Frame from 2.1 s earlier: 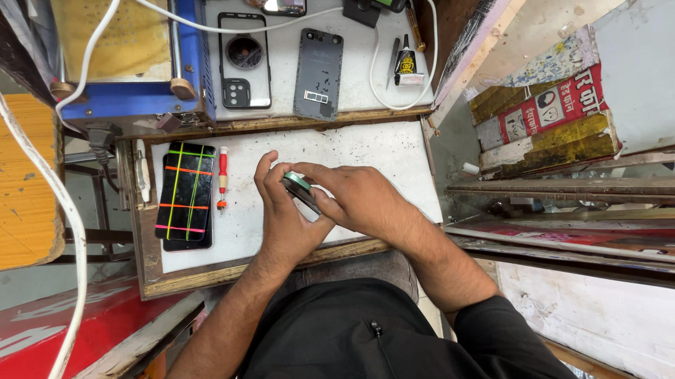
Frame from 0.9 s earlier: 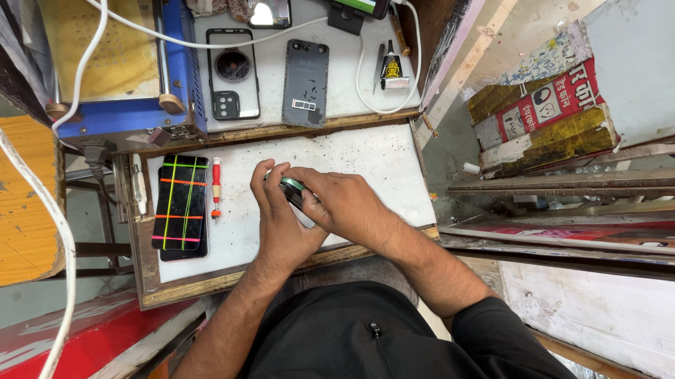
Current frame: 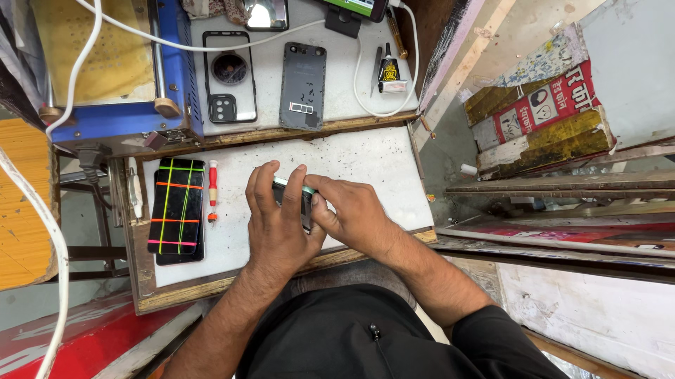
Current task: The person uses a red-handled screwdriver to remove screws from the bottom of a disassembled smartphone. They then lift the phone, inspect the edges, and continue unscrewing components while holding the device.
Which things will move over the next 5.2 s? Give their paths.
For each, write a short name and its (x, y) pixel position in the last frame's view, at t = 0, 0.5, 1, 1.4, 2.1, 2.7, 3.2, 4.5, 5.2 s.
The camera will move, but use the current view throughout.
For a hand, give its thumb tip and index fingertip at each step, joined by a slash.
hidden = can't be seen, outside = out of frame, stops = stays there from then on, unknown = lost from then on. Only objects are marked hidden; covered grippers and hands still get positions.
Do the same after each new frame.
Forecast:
mint green disassembled smartphone: (295, 200) (295, 195) (305, 200) (296, 203) (299, 201) (302, 194) (307, 192) (315, 196) (307, 207)
red-handled screwdriver: (213, 191) (213, 191) (213, 191) (213, 191) (213, 191) (213, 191) (213, 191) (214, 181) (257, 176)
left hand: (319, 206)/(302, 169) (316, 216)/(282, 174) (325, 212)/(274, 175) (299, 210)/(278, 184) (303, 209)/(288, 184) (302, 207)/(294, 177) (299, 208)/(287, 180) (241, 193)/(221, 170) (266, 178)/(247, 164)
right hand: (309, 198)/(305, 179) (320, 196)/(310, 179) (339, 206)/(321, 186) (338, 216)/(310, 193) (337, 213)/(308, 187) (332, 200)/(314, 177) (328, 186)/(320, 171) (349, 152)/(315, 144) (333, 154)/(306, 155)

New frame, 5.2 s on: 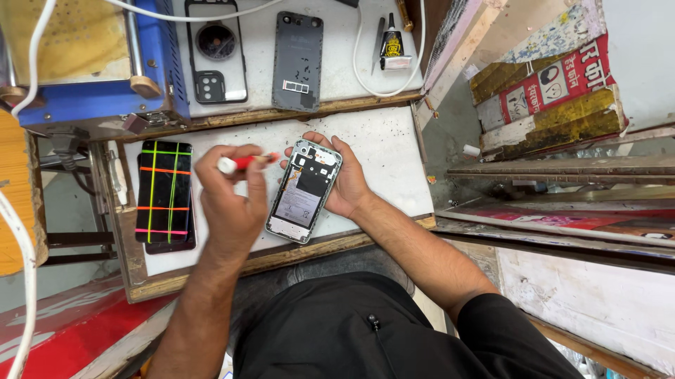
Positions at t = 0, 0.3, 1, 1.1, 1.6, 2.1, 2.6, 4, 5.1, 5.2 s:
red-handled screwdriver: (249, 162) (301, 159) (314, 154) (316, 153) (325, 150) hidden hidden (317, 146) (314, 155) (314, 156)
left hand: (260, 162)/(239, 147) (305, 161)/(288, 139) (334, 159)/(346, 133) (334, 155)/(340, 127) (331, 151)/(324, 125) (331, 155)/(329, 133) (327, 155)/(339, 129) (329, 150)/(319, 122) (327, 157)/(321, 136) (323, 156)/(316, 135)

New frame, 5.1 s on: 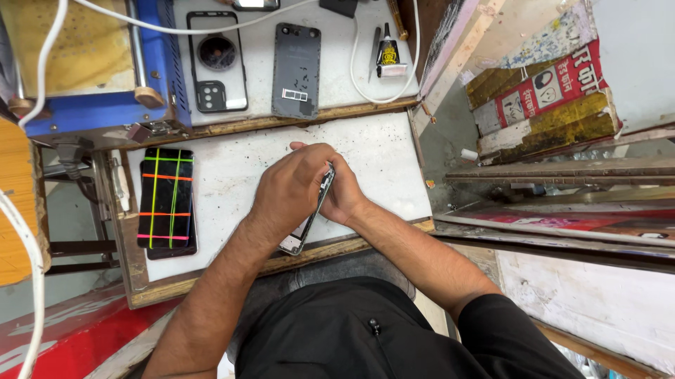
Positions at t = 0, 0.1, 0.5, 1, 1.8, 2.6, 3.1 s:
mint green disassembled smartphone: (309, 208) (308, 207) (308, 205) (306, 208) (303, 208) (304, 209) (294, 202)
red-handled screwdriver: (314, 161) (314, 162) (305, 159) hidden hidden (324, 168) (247, 165)
left hand: (326, 163)/(320, 142) (322, 163)/(315, 142) (317, 160)/(299, 139) (326, 168)/(322, 153) (321, 166)/(322, 147) (324, 165)/(320, 142) (267, 168)/(249, 138)

